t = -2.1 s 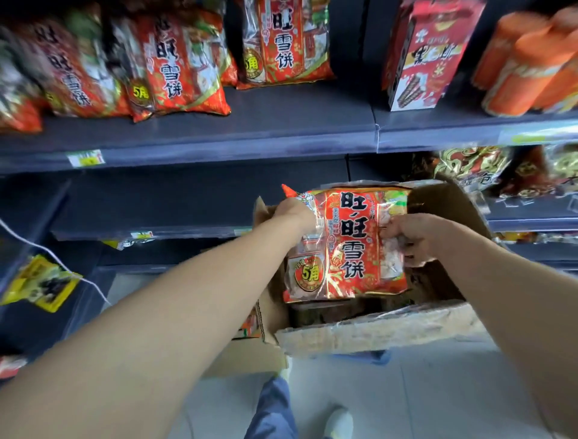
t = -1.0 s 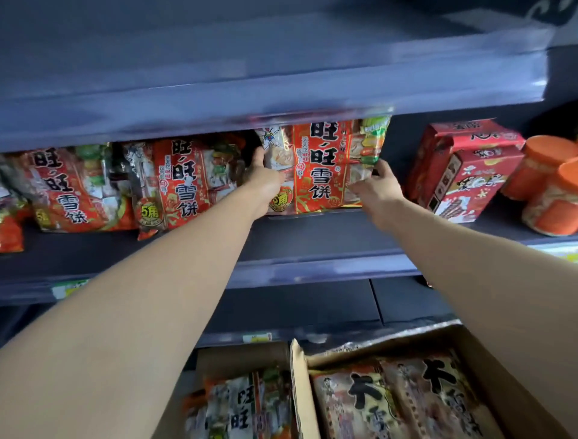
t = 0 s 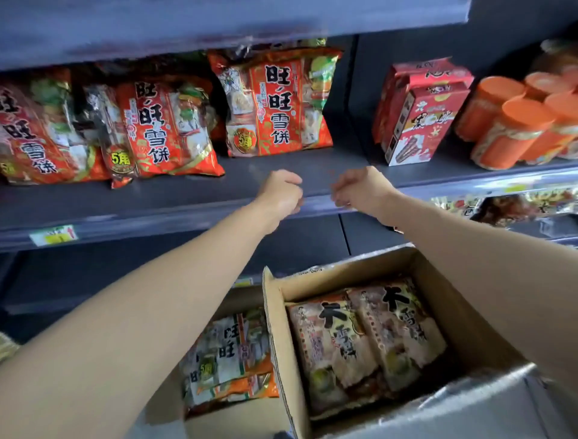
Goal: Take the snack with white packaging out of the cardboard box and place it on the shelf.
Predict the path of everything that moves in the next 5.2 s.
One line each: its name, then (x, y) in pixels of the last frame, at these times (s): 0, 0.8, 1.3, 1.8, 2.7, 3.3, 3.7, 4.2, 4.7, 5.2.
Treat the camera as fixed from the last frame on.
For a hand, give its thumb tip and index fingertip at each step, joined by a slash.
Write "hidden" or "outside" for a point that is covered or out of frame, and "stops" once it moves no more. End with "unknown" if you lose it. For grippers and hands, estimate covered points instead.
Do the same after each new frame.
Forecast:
large white rice cracker bag: (399, 330) (398, 330) (398, 327) (401, 326) (370, 245) hidden hidden outside outside outside
left hand: (296, 192)/(301, 182) (380, 317)/(367, 318) unknown
right hand: (340, 197)/(331, 197) (424, 318)/(425, 318) (424, 326)/(422, 320) (433, 322)/(432, 323) (397, 252)/(403, 246) outside unknown

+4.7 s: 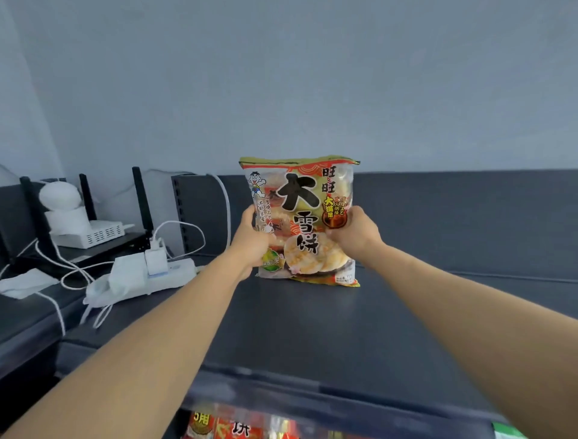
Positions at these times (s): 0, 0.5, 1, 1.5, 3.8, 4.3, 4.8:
left hand: (277, 239)/(260, 204) (276, 239)/(269, 217) (274, 247)/(272, 235) (454, 275)/(464, 261) unknown
right hand: (326, 227)/(342, 215) (325, 233)/(344, 216) (328, 244)/(353, 217) (476, 281)/(480, 259) unknown

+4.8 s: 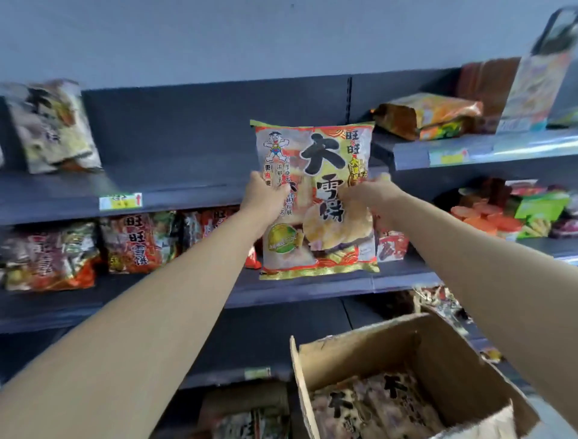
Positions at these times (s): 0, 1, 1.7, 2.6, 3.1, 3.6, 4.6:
large white rice cracker bag: (318, 199) (120, 120) (128, 130) stops
left hand: (288, 183)/(272, 178) (95, 134)/(85, 107) (99, 141)/(95, 129) (285, 243)/(294, 237) (393, 366)/(393, 362) (388, 394)/(378, 395) (391, 413)/(382, 409)
right hand: (328, 189)/(358, 185) (133, 123)/(152, 108) (146, 146)/(161, 127) (308, 236)/(311, 228) (422, 358)/(424, 360) (411, 387)/(415, 389) (407, 396)/(416, 396)

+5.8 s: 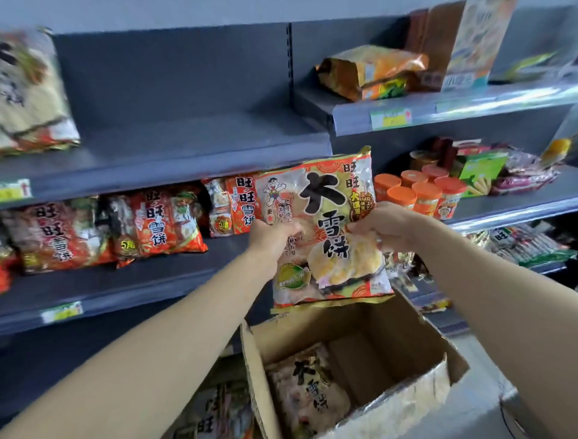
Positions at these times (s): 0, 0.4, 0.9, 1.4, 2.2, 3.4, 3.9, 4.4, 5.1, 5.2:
large white rice cracker bag: (325, 231) (213, 100) (117, 44) (123, 74) stops
large white rice cracker bag: (309, 389) (309, 389) (309, 389) (309, 389) (309, 389) (309, 389) (313, 394) (327, 380) (334, 280) (326, 252)
left hand: (300, 224)/(278, 220) (170, 98)/(147, 83) (74, 62)/(35, 17) (86, 90)/(61, 61) (124, 94)/(127, 84) (297, 374)/(295, 371) (303, 387)/(296, 391) (314, 373)/(288, 373) (309, 279)/(276, 257) (298, 250)/(260, 224)
right hand: (346, 232)/(348, 230) (235, 102)/(233, 91) (123, 47)/(141, 33) (133, 77)/(153, 62) (152, 98)/(157, 95) (326, 351)/(328, 348) (321, 382)/(327, 383) (338, 372)/(341, 371) (356, 276)/(361, 261) (350, 248)/(353, 234)

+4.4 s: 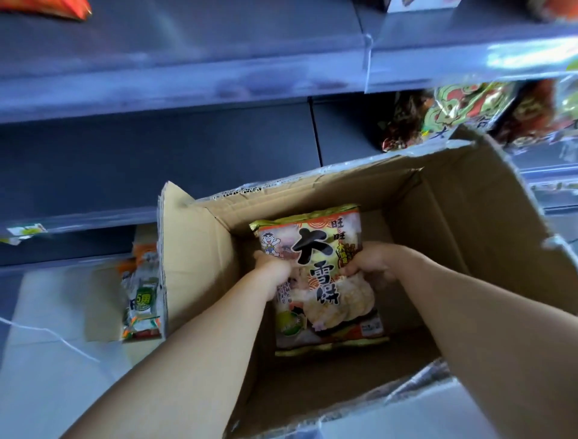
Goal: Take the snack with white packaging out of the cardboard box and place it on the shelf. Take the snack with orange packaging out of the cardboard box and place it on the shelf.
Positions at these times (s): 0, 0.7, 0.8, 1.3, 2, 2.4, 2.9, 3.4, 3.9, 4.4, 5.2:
large white rice cracker bag: (319, 279) (422, 115) outside hidden hidden hidden hidden hidden hidden hidden hidden
orange and white senbei bag: (144, 290) (144, 290) (144, 290) (144, 290) (144, 290) (144, 290) (144, 290) (144, 290) (144, 290) (144, 290) (162, 286)
left hand: (302, 268)/(266, 258) (322, 87)/outside unknown
right hand: (338, 274)/(342, 269) outside unknown

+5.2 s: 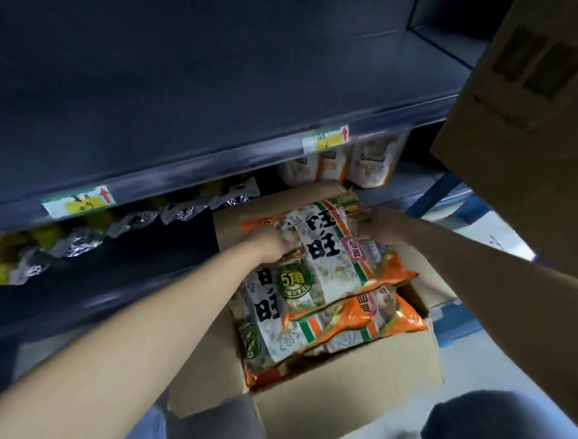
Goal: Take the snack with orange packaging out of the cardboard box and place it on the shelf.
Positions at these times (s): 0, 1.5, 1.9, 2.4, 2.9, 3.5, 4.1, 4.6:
orange and white senbei bag: (325, 253) (256, 3) outside outside (226, 37) stops
orange and white senbei bag: (280, 317) (280, 317) (280, 317) (280, 317) (280, 317) (280, 298) (287, 280) (292, 231)
left hand: (295, 239)/(276, 244) (211, 13)/outside (218, 19)/outside (215, 30)/(202, 6) (283, 194)/(286, 195) (256, 282)/(240, 278) (257, 273)/(242, 272) (277, 220)/(271, 224)
right hand: (349, 228)/(366, 234) outside outside (305, 14)/outside (307, 170)/(300, 173) (295, 264)/(318, 252) (319, 236)/(315, 236) (331, 187)/(317, 184)

